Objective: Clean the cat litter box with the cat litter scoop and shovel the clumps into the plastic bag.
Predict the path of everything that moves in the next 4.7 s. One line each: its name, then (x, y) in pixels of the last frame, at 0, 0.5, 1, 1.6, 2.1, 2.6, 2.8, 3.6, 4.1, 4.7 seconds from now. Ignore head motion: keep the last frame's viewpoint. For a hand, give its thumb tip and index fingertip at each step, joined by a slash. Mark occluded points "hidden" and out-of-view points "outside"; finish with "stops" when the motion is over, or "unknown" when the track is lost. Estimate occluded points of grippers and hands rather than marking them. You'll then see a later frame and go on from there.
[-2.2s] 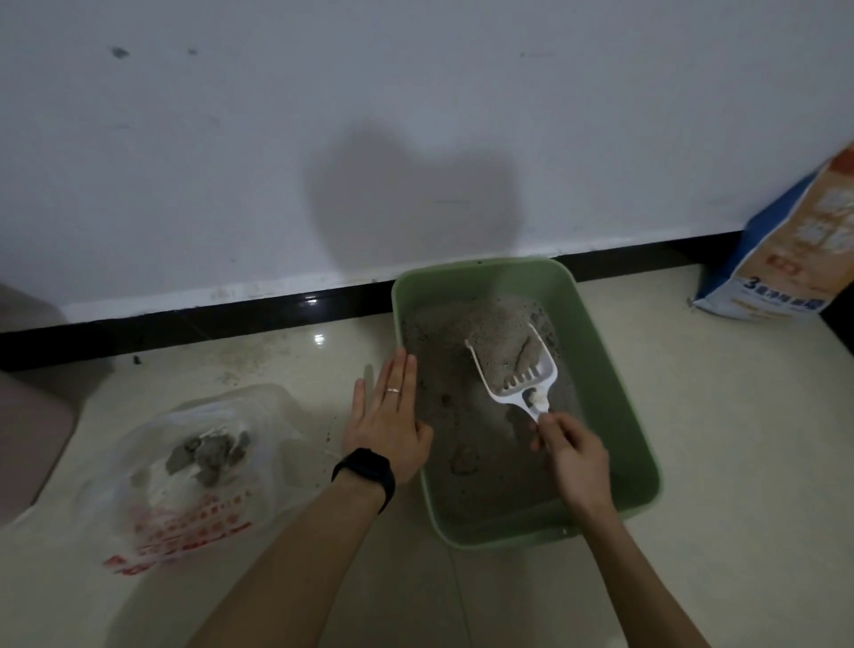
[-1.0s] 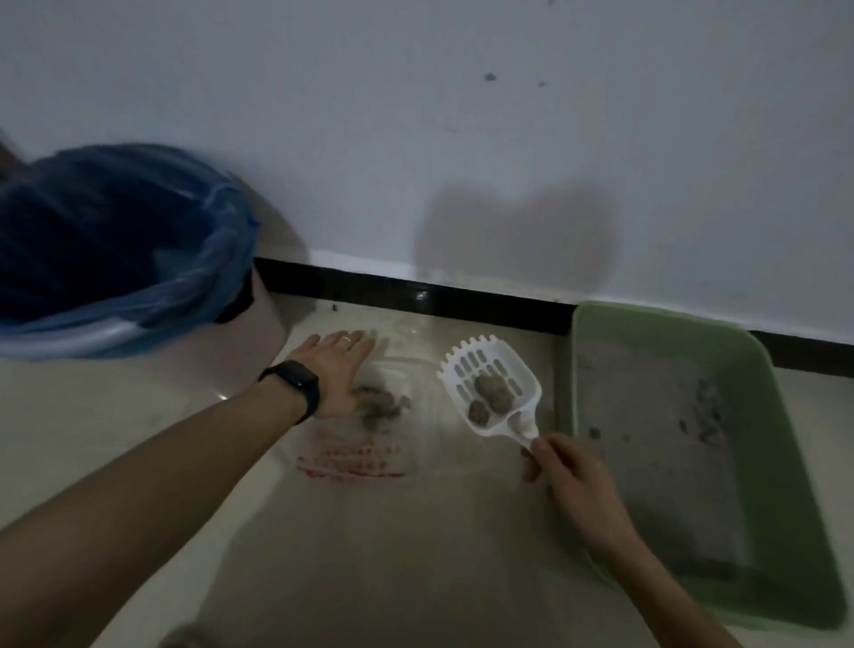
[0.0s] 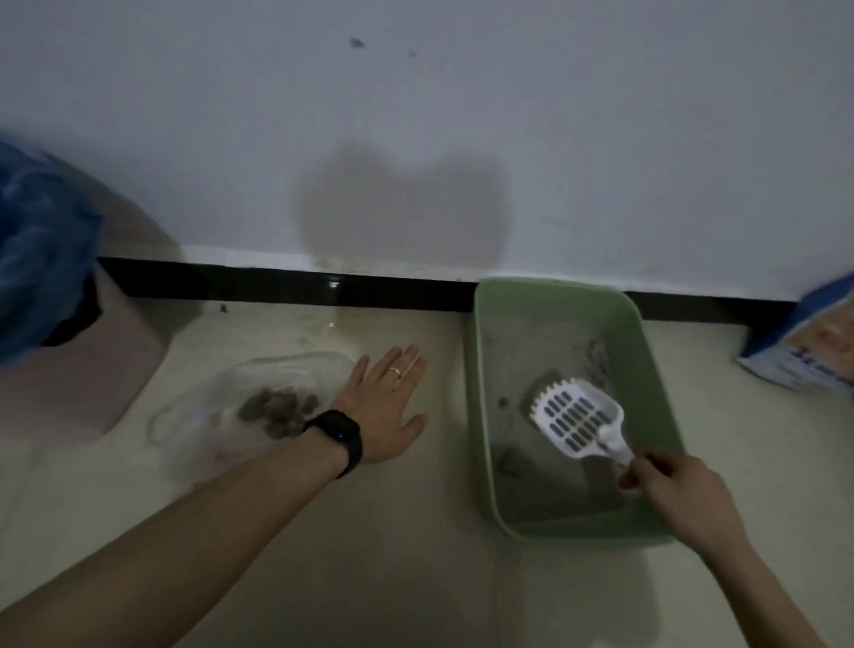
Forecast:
white slotted litter scoop: (590, 428) (528, 431) (555, 404) (559, 399) (559, 385) (329, 417) (325, 403) (616, 426) (602, 362) (598, 369)
left hand: (425, 409)/(423, 350) (491, 410)/(480, 359) (494, 410)/(485, 359) (497, 411)/(486, 358) (420, 380)/(425, 329) (242, 467)/(236, 378) (249, 456)/(244, 371) (500, 396)/(491, 336) (490, 422)/(498, 343) (502, 407)/(496, 339)
right hand: (631, 464)/(622, 485) (544, 458)/(540, 473) (582, 442)/(568, 456) (579, 442)/(572, 463) (580, 433)/(571, 452) (379, 437)/(370, 429) (393, 450)/(379, 429) (628, 444)/(621, 467) (611, 396)/(599, 405) (614, 413)/(603, 434)

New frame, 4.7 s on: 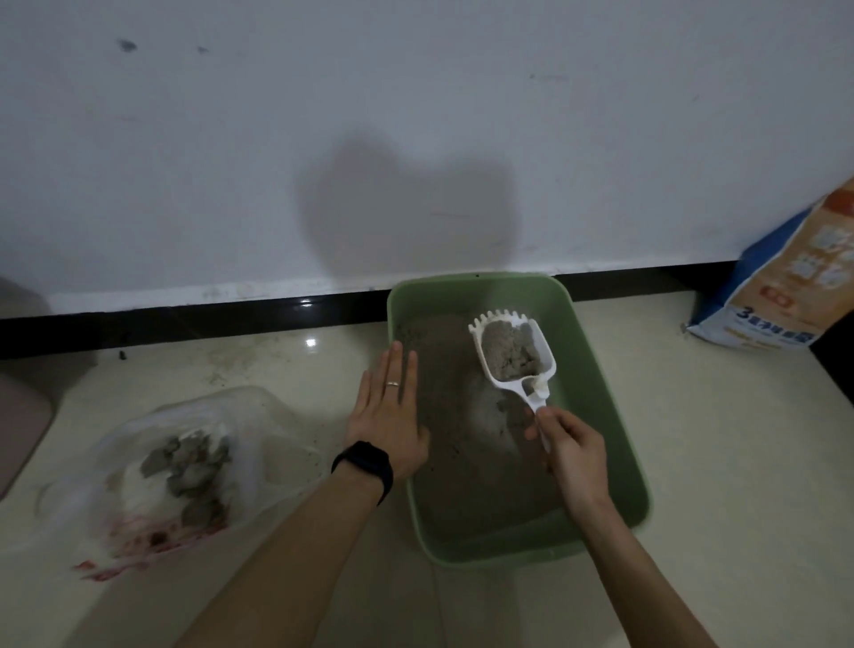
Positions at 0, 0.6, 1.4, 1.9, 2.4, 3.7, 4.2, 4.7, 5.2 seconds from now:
white slotted litter scoop: (519, 366) (514, 362) (197, 441) (239, 412) (561, 437) (501, 343) (516, 372) (512, 400) (386, 387)
left hand: (425, 421)/(407, 349) (408, 421)/(403, 365) (114, 535)/(88, 447) (143, 499)/(121, 411) (421, 398)/(395, 339) (412, 432)/(419, 347) (423, 413)/(406, 347) (420, 434)/(408, 365) (175, 430)/(165, 355)
right hand: (540, 411)/(530, 436) (536, 409)/(522, 432) (242, 462)/(244, 461) (284, 444)/(283, 438) (587, 467)/(585, 502) (515, 375)/(508, 392) (534, 414)/(527, 431) (538, 446)/(528, 467) (422, 438)/(418, 468)

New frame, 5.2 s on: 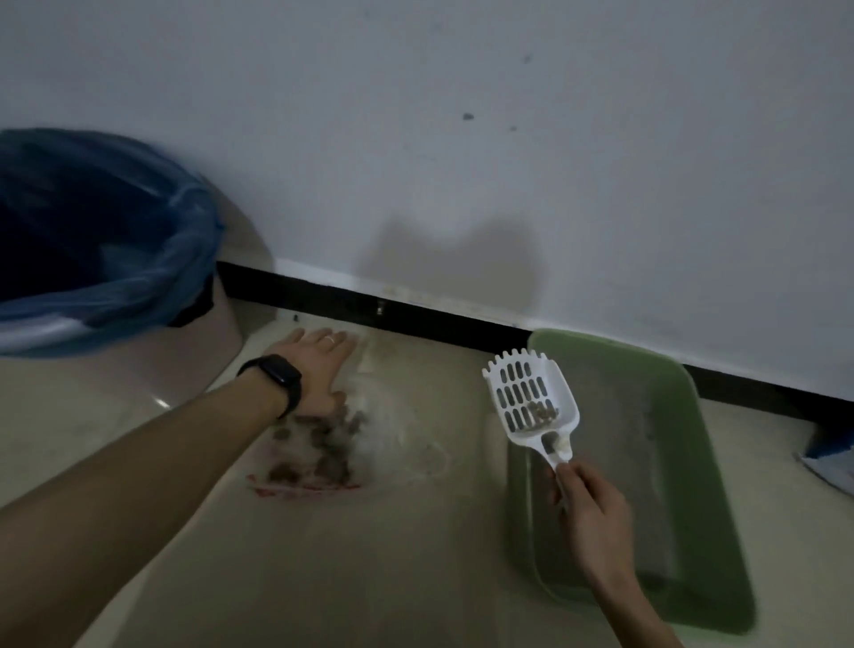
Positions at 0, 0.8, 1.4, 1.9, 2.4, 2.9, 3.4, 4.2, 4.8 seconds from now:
white slotted litter scoop: (539, 414) (448, 408) (688, 542) (565, 458) (555, 426) (580, 402) (635, 441) (643, 453) (452, 406)
left hand: (354, 392)/(358, 330) (317, 417)/(331, 350) (535, 451)/(534, 398) (532, 456)/(532, 400) (531, 455)/(536, 401) (532, 455)/(536, 401) (534, 453)/(537, 400) (545, 453)/(536, 402) (305, 436)/(307, 368)
right hand: (562, 469)/(556, 494) (481, 444)/(476, 457) (737, 558)/(745, 574) (587, 478)/(577, 495) (555, 447)/(546, 464) (580, 433)/(566, 444) (647, 483)/(634, 502) (657, 501)/(643, 520) (485, 441)/(474, 461)

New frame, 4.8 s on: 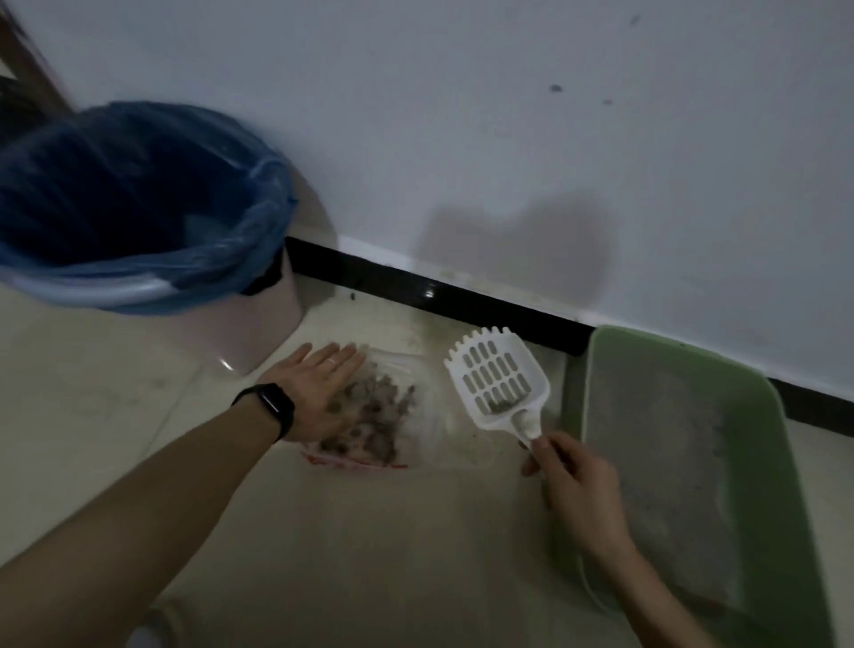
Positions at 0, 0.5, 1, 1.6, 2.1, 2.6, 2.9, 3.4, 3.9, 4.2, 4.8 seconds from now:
white slotted litter scoop: (507, 397) (429, 404) (694, 512) (609, 426) (668, 420) (707, 458) (698, 453) (715, 450) (462, 382) (435, 401) (722, 577)
left hand: (357, 411)/(362, 345) (347, 426)/(348, 350) (545, 429)/(535, 370) (594, 463)/(593, 408) (589, 461)/(593, 407) (588, 460)/(592, 406) (588, 459)/(593, 407) (567, 448)/(581, 400) (348, 425)/(351, 349) (340, 417)/(352, 347) (603, 443)/(598, 385)
right hand: (540, 436)/(527, 456) (481, 448)/(475, 433) (723, 563)/(715, 592) (606, 444)/(592, 461) (666, 462)/(651, 476) (716, 508)/(698, 529) (713, 501)/(696, 521) (727, 502)/(708, 523) (493, 417)/(484, 426) (470, 428)/(472, 429) (772, 615)/outside

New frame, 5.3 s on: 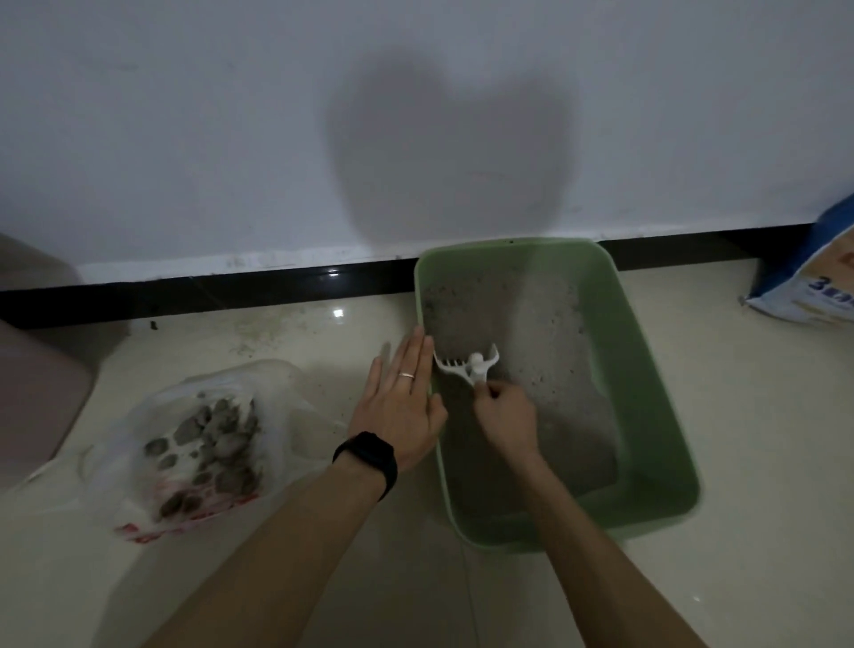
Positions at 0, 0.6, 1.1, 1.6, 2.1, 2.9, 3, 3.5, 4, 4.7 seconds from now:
white slotted litter scoop: (470, 365) (463, 318) (460, 336) (486, 329) (517, 342) (379, 358) (305, 384) (258, 407) (490, 319) (543, 434)
left hand: (433, 391)/(423, 334) (434, 392)/(426, 334) (437, 390)/(427, 333) (435, 392)/(425, 334) (436, 389)/(423, 334) (217, 423)/(193, 352) (180, 458)/(152, 386) (178, 468)/(154, 389) (411, 398)/(383, 337) (443, 410)/(416, 341)
right hand: (479, 387)/(476, 415) (465, 318)/(462, 353) (458, 363)/(443, 373) (506, 368)/(492, 382) (541, 387)/(532, 413) (421, 402)/(406, 419) (350, 423)/(341, 433) (304, 435)/(297, 417) (514, 336)/(513, 328) (596, 459)/(570, 431)

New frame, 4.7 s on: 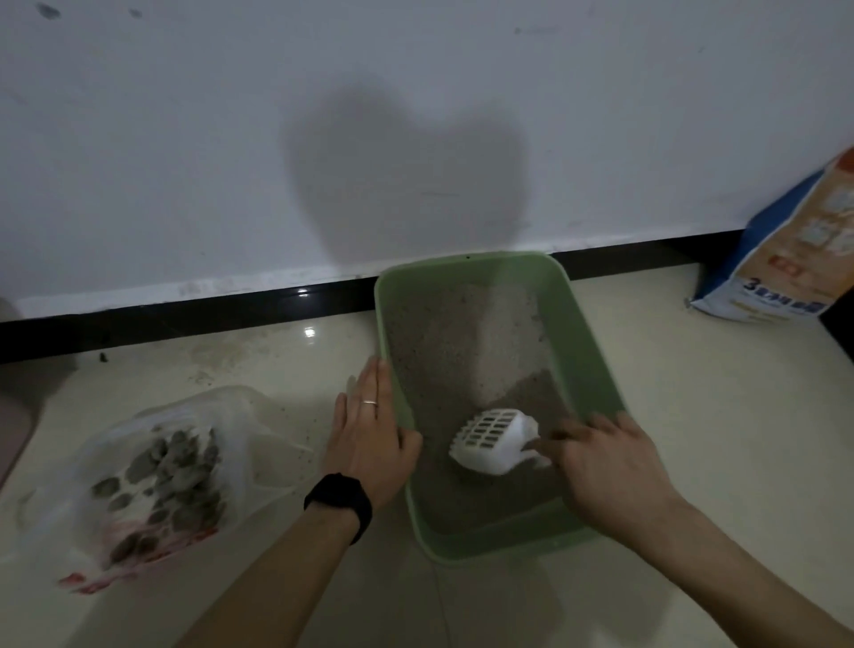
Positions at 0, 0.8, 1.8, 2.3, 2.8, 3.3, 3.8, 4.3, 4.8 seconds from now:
white slotted litter scoop: (504, 444) (551, 433) (493, 463) (420, 355) (467, 371) (459, 368) (426, 340) (424, 345) (457, 353)
right hand: (555, 464)/(530, 439) (572, 441)/(593, 452) (529, 468)/(540, 502) (439, 389)/(425, 404) (492, 405)/(483, 438) (486, 403)/(478, 431) (443, 361)/(436, 383) (439, 373)/(421, 385) (478, 389)/(459, 405)

